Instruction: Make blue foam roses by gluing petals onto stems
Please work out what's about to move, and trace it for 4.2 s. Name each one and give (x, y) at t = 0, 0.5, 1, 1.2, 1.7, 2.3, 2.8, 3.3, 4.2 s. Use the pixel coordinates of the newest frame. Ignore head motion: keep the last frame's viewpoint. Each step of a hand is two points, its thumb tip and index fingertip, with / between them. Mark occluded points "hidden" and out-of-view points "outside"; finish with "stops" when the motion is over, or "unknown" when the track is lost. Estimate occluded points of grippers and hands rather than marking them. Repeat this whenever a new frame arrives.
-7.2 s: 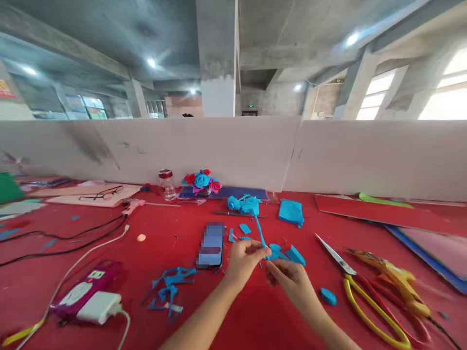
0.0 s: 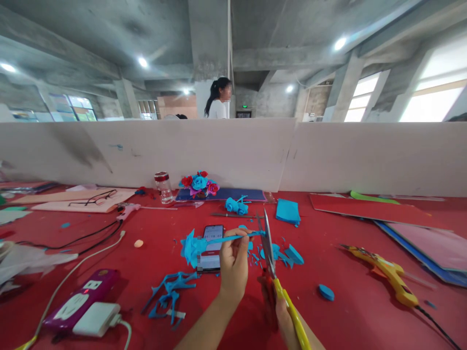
blue foam rose on a stem: (209, 243) (213, 239) (209, 233) (210, 230) (213, 225) (214, 227) (216, 223) (217, 225) (218, 227)
scissors with yellow and red handles: hidden (277, 273) (286, 280) (290, 283) (290, 283) (288, 284) (290, 283) (291, 281) (303, 281)

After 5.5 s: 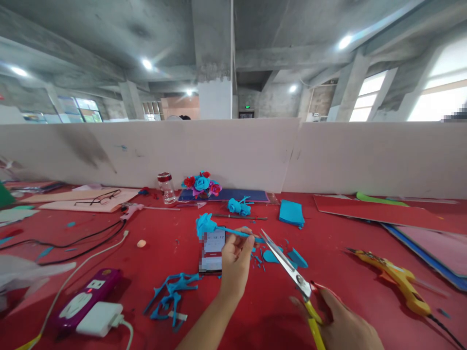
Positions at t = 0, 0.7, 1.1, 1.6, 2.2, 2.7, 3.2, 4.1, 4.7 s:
blue foam rose on a stem: (219, 228) (223, 229) (226, 229) stops
scissors with yellow and red handles: (305, 290) (336, 288) (320, 287) (321, 288) (319, 289) (322, 292) (319, 292) (312, 293) (311, 291)
left hand: (251, 236)/(250, 233) (256, 237)/(253, 234) (259, 239)/(257, 236) (260, 240)/(258, 236) (259, 240)/(257, 236) (259, 240)/(256, 236) (259, 240)/(256, 236) (257, 240)/(255, 236) (261, 242)/(257, 238)
right hand: (305, 298)/(315, 300) (319, 299)/(328, 296) (310, 294)/(317, 291) (310, 297)/(319, 296) (310, 297)/(317, 299) (311, 301)/(321, 301) (309, 300)/(317, 297) (308, 306)/(322, 294) (313, 300)/(321, 293)

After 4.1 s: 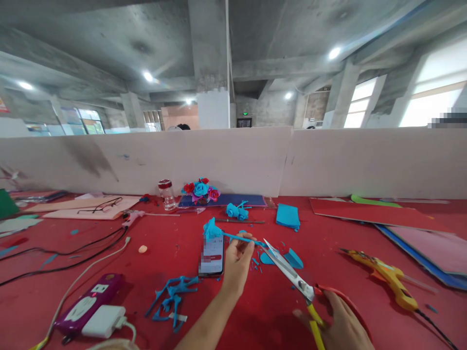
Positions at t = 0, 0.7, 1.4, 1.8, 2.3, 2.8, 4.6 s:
blue foam rose on a stem: (225, 234) (225, 235) (223, 233) (224, 231) (229, 226) (247, 223) (264, 260)
scissors with yellow and red handles: (308, 294) (306, 292) (331, 283) (349, 278) stops
left hand: (253, 242)/(251, 238) (256, 244)/(253, 240) (251, 240)/(248, 234) (250, 238)/(247, 235) (254, 240)/(252, 234) (261, 248)/(261, 250) (267, 257)/(268, 261)

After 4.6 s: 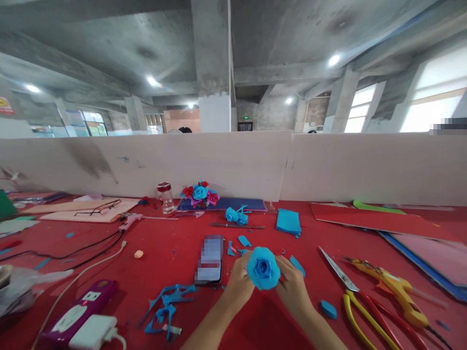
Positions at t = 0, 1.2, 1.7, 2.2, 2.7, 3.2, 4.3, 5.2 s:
blue foam rose on a stem: (263, 268) (263, 269) (264, 253) (283, 266) (281, 269) (277, 261) (268, 254) (292, 236)
left hand: (267, 266)/(268, 270) (264, 261)/(263, 261) (248, 245)/(266, 253) (278, 275)/(275, 255) (277, 277)/(272, 266) (268, 263)/(265, 265) (264, 257)/(262, 255) (253, 251)/(252, 242)
right hand: (272, 266)/(263, 266) (272, 271)/(263, 259) (272, 260)/(269, 260) (276, 265)/(272, 258) (285, 265)/(272, 252) (281, 262)/(272, 244) (276, 252)/(268, 245) (286, 252)/(282, 239)

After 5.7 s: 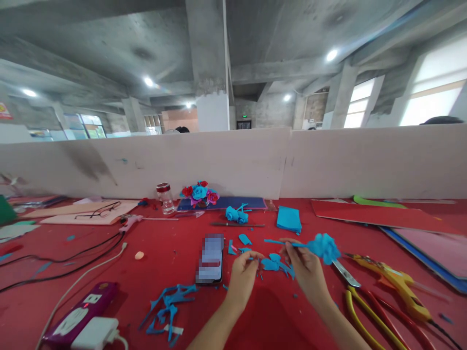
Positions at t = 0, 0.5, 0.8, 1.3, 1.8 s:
blue foam rose on a stem: (312, 247) (268, 233) (250, 213) (246, 209) (242, 210)
left hand: (260, 258)/(264, 258) (274, 290)/(291, 292) (272, 287)/(289, 289) stops
right hand: (286, 246)/(282, 244) (268, 226)/(262, 227) (252, 212)/(252, 212) (249, 208)/(250, 204) (241, 207)/(242, 205)

